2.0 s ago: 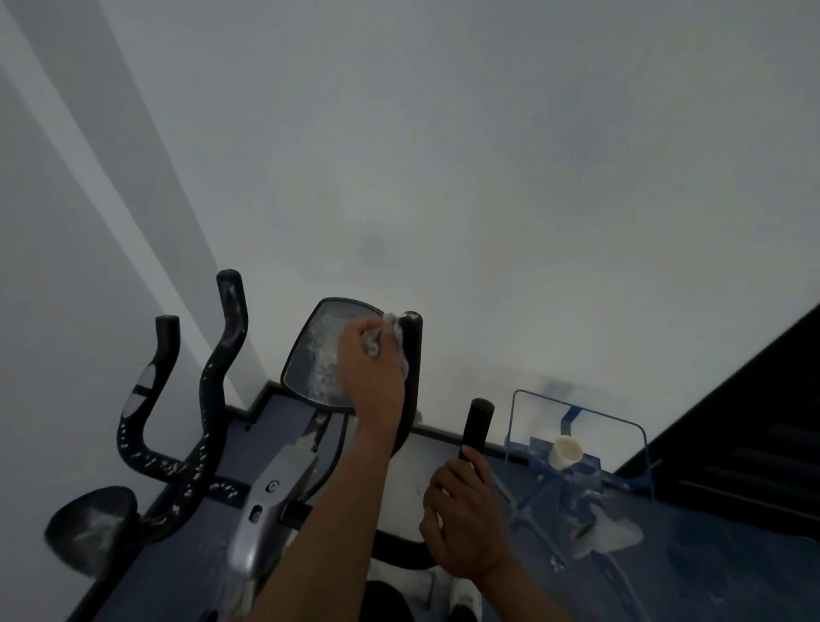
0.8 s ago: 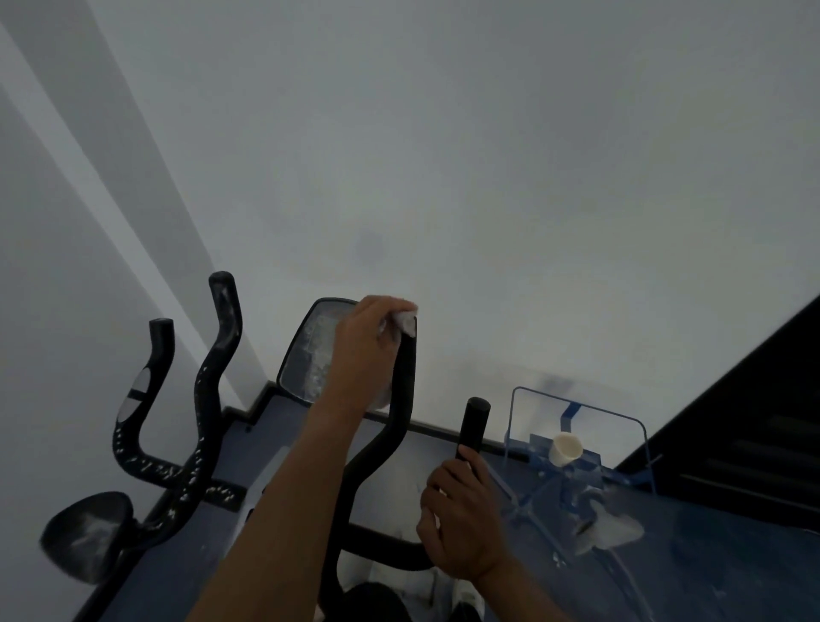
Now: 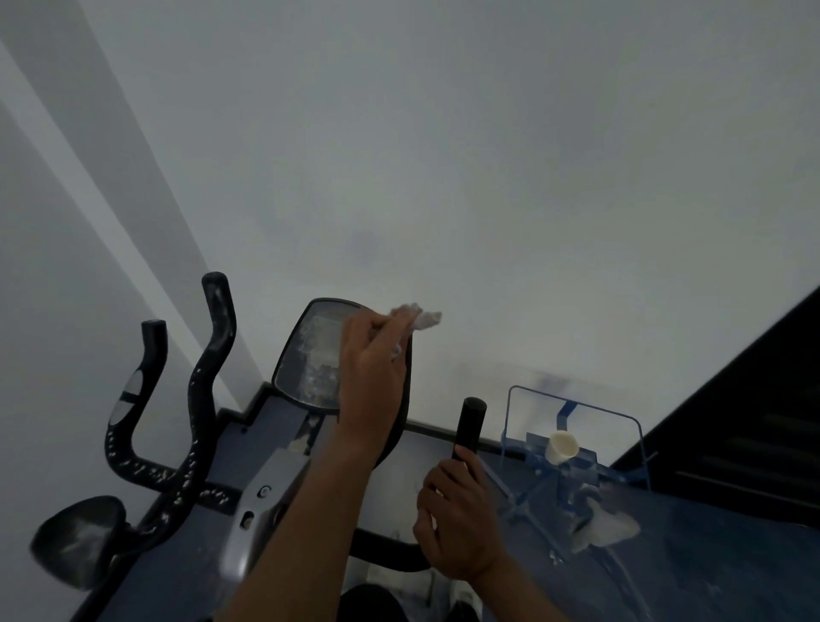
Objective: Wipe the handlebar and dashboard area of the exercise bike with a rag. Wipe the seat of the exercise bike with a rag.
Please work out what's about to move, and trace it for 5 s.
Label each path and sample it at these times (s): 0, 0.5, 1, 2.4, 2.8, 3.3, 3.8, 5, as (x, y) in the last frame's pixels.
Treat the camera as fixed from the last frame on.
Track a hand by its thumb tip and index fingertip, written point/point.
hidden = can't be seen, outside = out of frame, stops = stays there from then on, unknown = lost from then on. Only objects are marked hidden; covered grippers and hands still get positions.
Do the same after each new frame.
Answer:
light gray rag: (414, 319) (421, 366) (394, 388) outside outside hidden hidden hidden
left hand: (407, 328)/(408, 305) (435, 368)/(416, 363) (392, 391)/(388, 383) outside/(265, 599) outside unknown
right hand: (423, 501)/(431, 508) (423, 501)/(431, 509) (426, 499)/(432, 508) outside/(285, 587) outside unknown

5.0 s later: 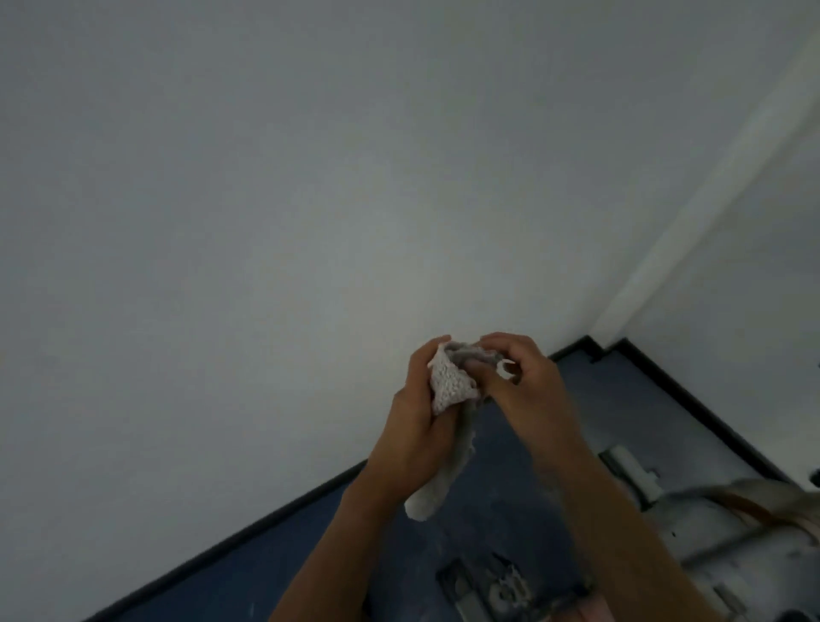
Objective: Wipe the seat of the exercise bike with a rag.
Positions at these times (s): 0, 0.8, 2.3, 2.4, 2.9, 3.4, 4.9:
light gray rag: (454, 391) (696, 324) outside outside outside outside outside
left hand: (458, 388)/(449, 341) (703, 331)/(714, 328) outside outside outside outside outside
right hand: (469, 360)/(474, 345) (788, 386)/(787, 392) outside outside outside outside outside

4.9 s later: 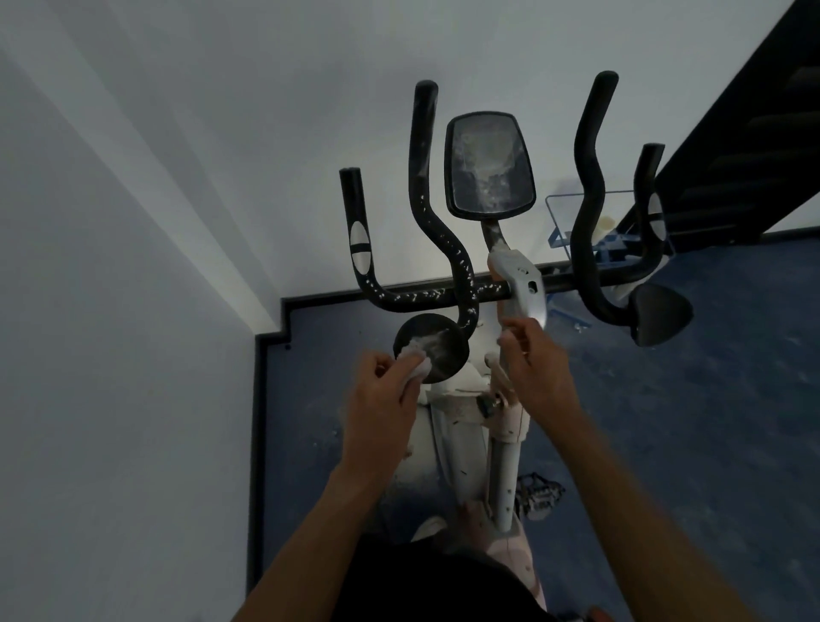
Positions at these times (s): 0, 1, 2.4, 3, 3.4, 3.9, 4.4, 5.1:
light gray rag: (415, 358) (454, 368) (438, 388) (457, 360) (457, 368) (467, 359) (453, 357) (444, 370)
left hand: (422, 371)/(422, 356) (448, 370)/(446, 358) (428, 388)/(430, 310) stops
right hand: (508, 332)/(503, 321) (451, 384)/(459, 359) (446, 398)/(439, 368) (456, 367)/(464, 350) (458, 375)/(460, 366) (462, 362)/(465, 349) (456, 368)/(453, 350) (444, 377)/(445, 366)

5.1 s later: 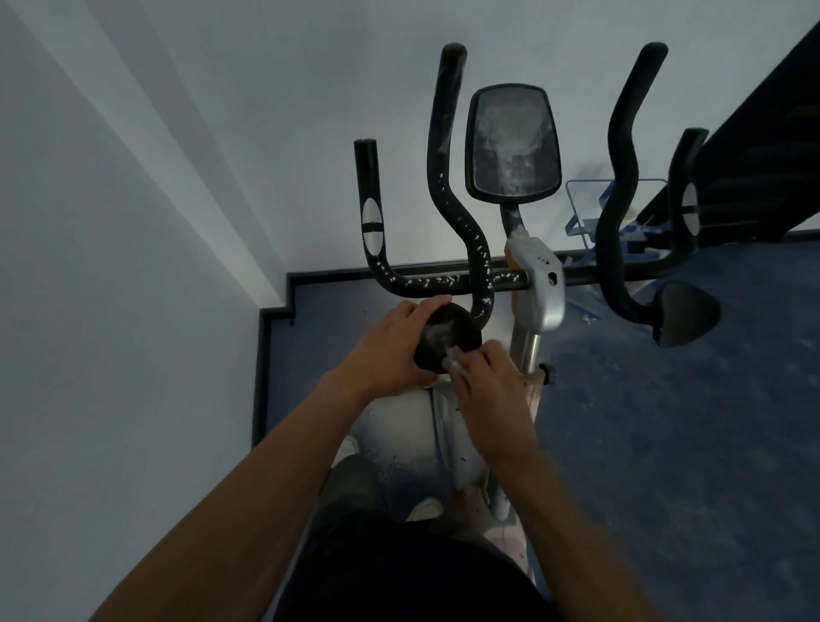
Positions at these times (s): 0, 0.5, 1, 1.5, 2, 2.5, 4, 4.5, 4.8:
light gray rag: (455, 362) (452, 369) (447, 361) (454, 351) (454, 356) (451, 361) (433, 393) (431, 363) (432, 379)
right hand: (454, 369)/(456, 358) (451, 367)/(453, 369) (445, 361)/(447, 362) (453, 361)/(455, 347) (459, 367)/(459, 352) (454, 369)/(453, 358) (431, 357)/(426, 354) (431, 341)/(426, 330) (429, 367)/(425, 356)

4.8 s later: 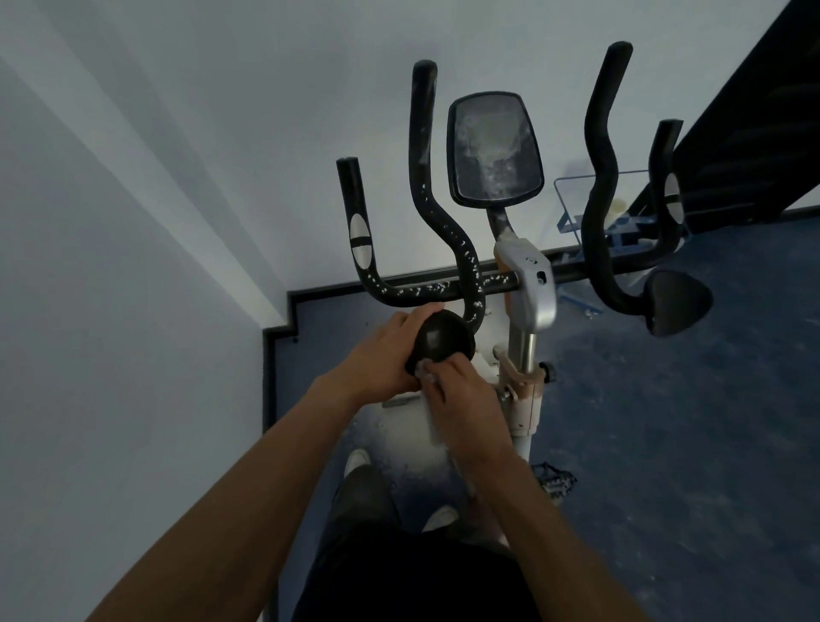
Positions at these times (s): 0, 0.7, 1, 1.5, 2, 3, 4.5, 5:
light gray rag: (429, 385) (436, 370) (439, 389) (427, 367) (431, 374) (498, 324) (505, 324) (497, 317)
left hand: (432, 380)/(439, 303) (430, 381)/(438, 303) (432, 381)/(439, 303) (423, 392)/(409, 308) (434, 382)/(418, 303) (478, 350)/(450, 320) stops
right hand: (426, 373)/(421, 363) (440, 342)/(437, 333) (438, 349)/(432, 348) (430, 359)/(423, 346) (430, 358)/(420, 347) (508, 285)/(510, 279) (502, 272)/(503, 271) (501, 270)/(498, 265)

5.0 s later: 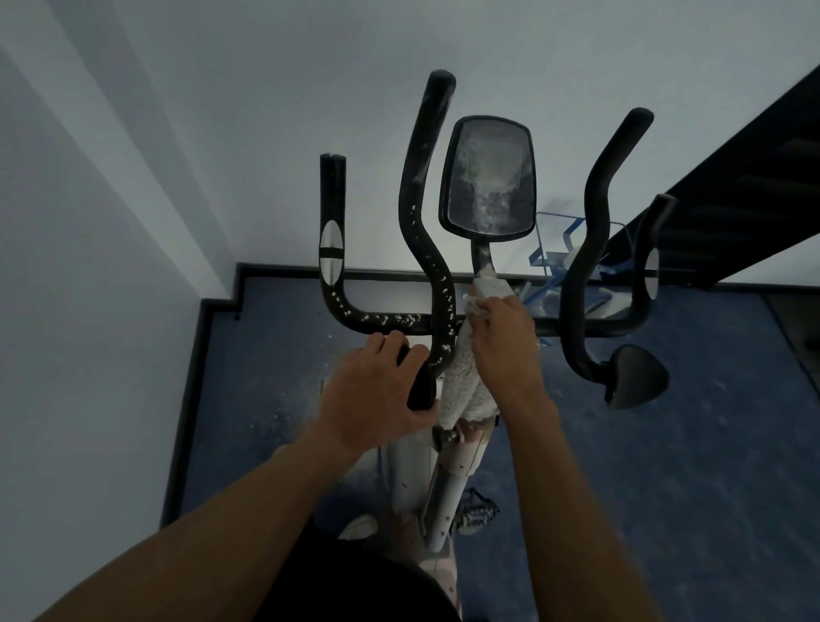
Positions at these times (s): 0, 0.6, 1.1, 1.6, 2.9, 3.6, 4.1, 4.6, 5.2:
light gray rag: (464, 363) (463, 356) (459, 362) (471, 364) (440, 397) (440, 379) (437, 391) (440, 408) (439, 398)
right hand: (478, 315)/(475, 307) (473, 309)/(474, 312) (467, 309)/(464, 308) (471, 303)/(465, 310) (446, 384)/(436, 362) (439, 377)/(437, 355) (438, 373)/(433, 353) (446, 384)/(439, 367) (443, 365)/(439, 352)

